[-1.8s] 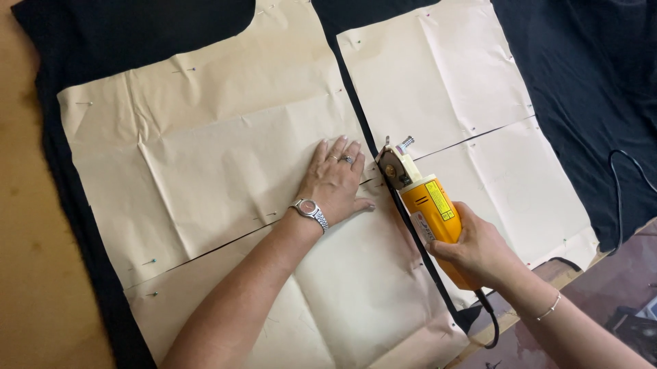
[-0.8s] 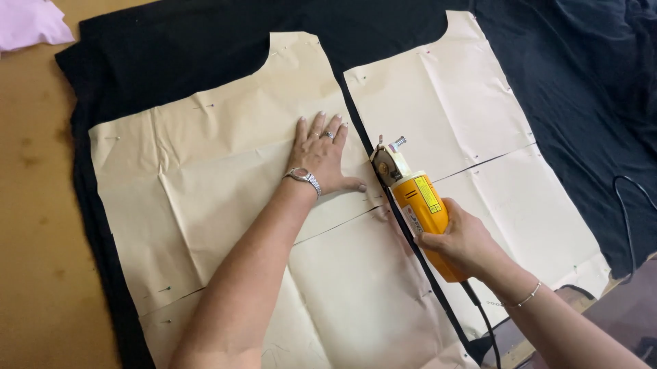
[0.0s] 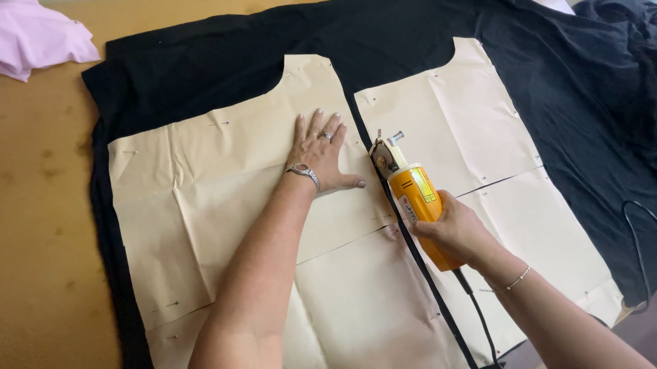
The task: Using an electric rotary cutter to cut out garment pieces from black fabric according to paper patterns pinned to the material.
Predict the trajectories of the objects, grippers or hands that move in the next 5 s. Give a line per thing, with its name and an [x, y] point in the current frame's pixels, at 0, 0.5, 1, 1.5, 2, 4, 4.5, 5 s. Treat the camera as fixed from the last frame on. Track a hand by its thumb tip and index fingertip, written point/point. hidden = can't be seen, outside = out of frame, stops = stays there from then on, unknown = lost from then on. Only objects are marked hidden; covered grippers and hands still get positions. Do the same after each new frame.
yellow electric rotary cutter: [416, 200] [405, 180] [398, 161] [387, 142] [379, 125] [510, 209] hidden hidden
left hand: [365, 184]/[343, 125] [355, 155]/[344, 130] [356, 161]/[334, 102] [347, 148]/[332, 101] [347, 151]/[326, 88] [344, 164]/[332, 106] outside outside
right hand: [408, 235]/[422, 204] [397, 211]/[412, 185] [388, 191]/[406, 170] [376, 169]/[395, 153] [368, 151]/[388, 137] [540, 232]/[498, 217] unknown

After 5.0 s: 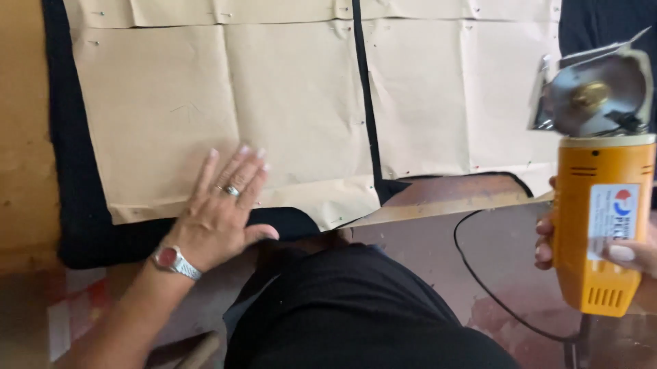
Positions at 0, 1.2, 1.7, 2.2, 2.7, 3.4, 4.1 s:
yellow electric rotary cutter: hidden [487, 223] [508, 222] [520, 205] [501, 181] [467, 171] [452, 170]
left hand: [280, 234]/[270, 165] [312, 276]/[310, 273] [327, 234]/[317, 253] [381, 201]/[383, 199] [375, 206]/[387, 221] [380, 203]/[385, 206] [384, 203]/[385, 206]

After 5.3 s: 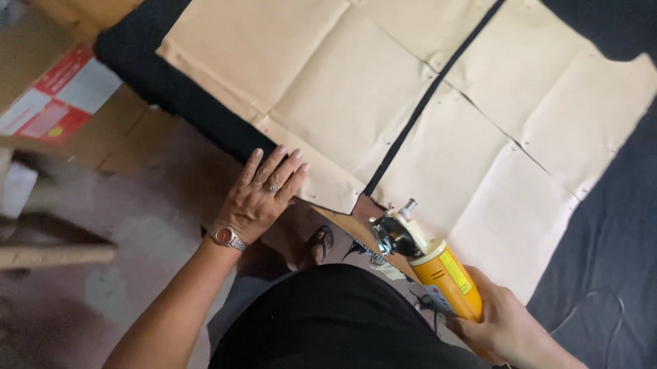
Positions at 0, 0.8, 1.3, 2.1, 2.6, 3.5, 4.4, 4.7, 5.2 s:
yellow electric rotary cutter: [439, 275] [336, 294] [307, 289] [296, 277] [295, 273] [298, 253] [308, 237] [310, 231] [314, 216]
black fabric offcut strip: [190, 105] [178, 91] [175, 88] [171, 83] [171, 86] [171, 82] [161, 75] stops
left hand: [298, 187]/[303, 168] [270, 175]/[284, 171] [270, 171]/[275, 174] [268, 173]/[271, 173] [268, 172]/[263, 176] [264, 167]/[263, 174] [259, 165]/[261, 172] [255, 162]/[260, 170] [252, 165]/[261, 170]
right hand: [448, 319]/[439, 276] [310, 325]/[344, 293] [270, 333]/[323, 296] [255, 310]/[303, 292] [255, 305]/[303, 287] [259, 284]/[305, 269] [271, 272]/[316, 250] [277, 265]/[322, 241] [284, 251]/[326, 222]

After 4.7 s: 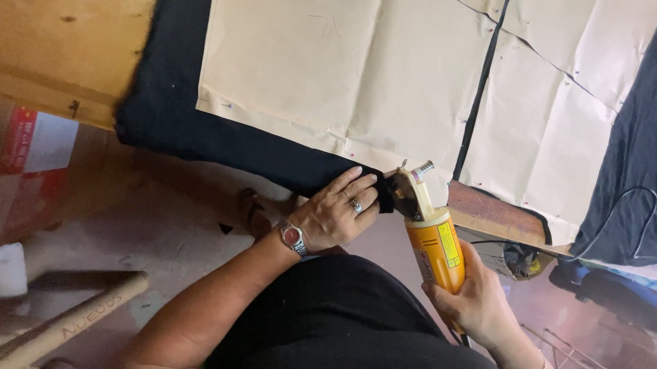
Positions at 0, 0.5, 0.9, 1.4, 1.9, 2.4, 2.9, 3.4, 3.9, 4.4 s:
yellow electric rotary cutter: [433, 242] [436, 229] [439, 219] [441, 204] [434, 190] [420, 176] [398, 160] [370, 144] [330, 132] [275, 113]
black fabric offcut strip: [257, 152] [256, 149] [256, 153] [260, 153] [265, 155] [265, 151] [271, 149] [273, 149] [279, 146] [278, 145]
left hand: [367, 199]/[374, 205] [364, 203]/[373, 204] [367, 203]/[374, 203] [367, 208]/[373, 207] [366, 210]/[370, 210] [362, 212]/[367, 209] [361, 215]/[367, 209] stops
right hand: [425, 287]/[443, 246] [431, 276]/[445, 228] [439, 270]/[447, 218] [447, 253]/[457, 195] [446, 238]/[451, 183] [433, 223]/[438, 169] [414, 202]/[419, 150] [392, 190]/[393, 131] [357, 182]/[352, 117] [306, 166]/[296, 101]

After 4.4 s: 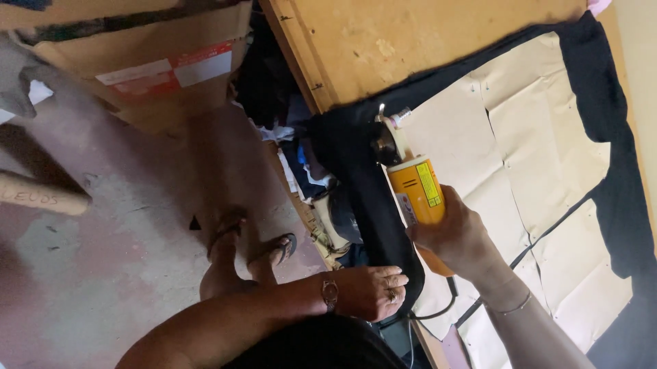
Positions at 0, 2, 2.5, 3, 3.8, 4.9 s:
yellow electric rotary cutter: [416, 189] outside outside outside outside [351, 230]
black fabric offcut strip: [375, 205] hidden outside outside hidden hidden
right hand: [412, 233]/[430, 192] outside outside unknown

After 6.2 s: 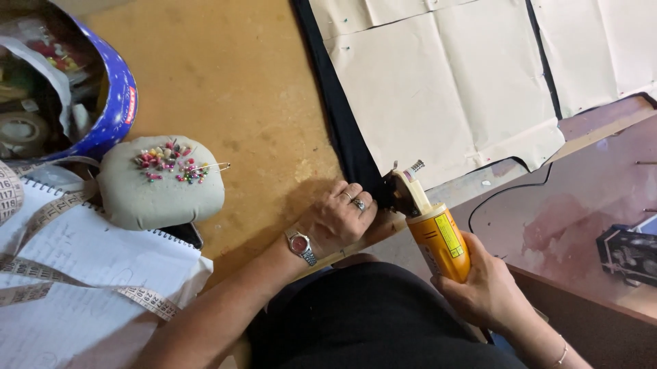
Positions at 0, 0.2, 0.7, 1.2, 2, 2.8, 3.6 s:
yellow electric rotary cutter: [433, 234] [427, 222] [411, 188] [394, 149] [360, 88] [335, 29] outside
left hand: [365, 190]/[369, 203] [366, 193]/[367, 204] [368, 200]/[364, 206] [367, 203]/[361, 216] [358, 206]/[361, 209] [361, 207]/[355, 212] [357, 202]/[359, 208]
right hand: [433, 280]/[449, 236] [425, 265]/[443, 223] [408, 229]/[424, 193] [390, 191]/[410, 163] [354, 123]/[373, 102] [326, 66]/[347, 50] [297, 1]/outside

